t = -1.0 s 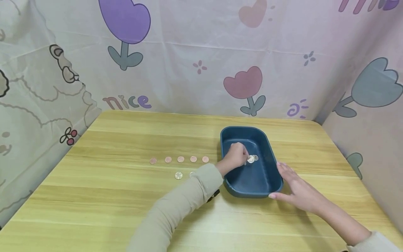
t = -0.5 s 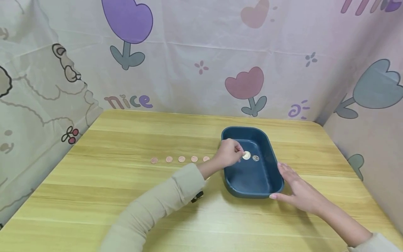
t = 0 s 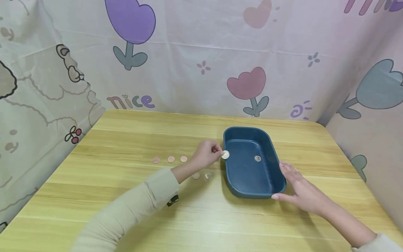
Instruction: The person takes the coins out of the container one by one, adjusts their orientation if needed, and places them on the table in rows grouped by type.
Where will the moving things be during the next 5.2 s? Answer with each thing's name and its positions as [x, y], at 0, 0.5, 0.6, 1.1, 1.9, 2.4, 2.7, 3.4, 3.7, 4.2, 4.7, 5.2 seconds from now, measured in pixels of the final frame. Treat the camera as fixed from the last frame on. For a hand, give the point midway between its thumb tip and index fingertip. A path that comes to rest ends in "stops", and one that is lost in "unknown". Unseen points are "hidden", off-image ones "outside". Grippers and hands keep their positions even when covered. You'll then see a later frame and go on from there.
silver coin: [225, 155] [207, 160] [202, 162] [181, 167] [168, 174] stops
silver coin: [258, 158] [258, 158] [258, 158] [258, 158] [258, 158] [258, 158] [258, 158] [258, 158] [258, 158] [258, 158] [258, 158] [262, 168]
left hand: [219, 155] [200, 163] [196, 164] [174, 169] [156, 178] [164, 167] [181, 153] [227, 151] [247, 151] [254, 152] [256, 159] [259, 166]

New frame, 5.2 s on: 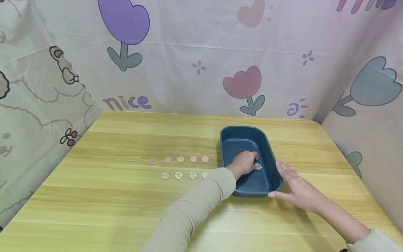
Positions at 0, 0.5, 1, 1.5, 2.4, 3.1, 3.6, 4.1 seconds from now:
silver coin: [258, 167] [257, 167] [256, 161] [251, 154] [213, 158] [174, 166] [152, 173] hidden
left hand: [256, 165] [254, 171] [253, 160] [246, 154] [208, 158] [167, 167] [145, 175] unknown

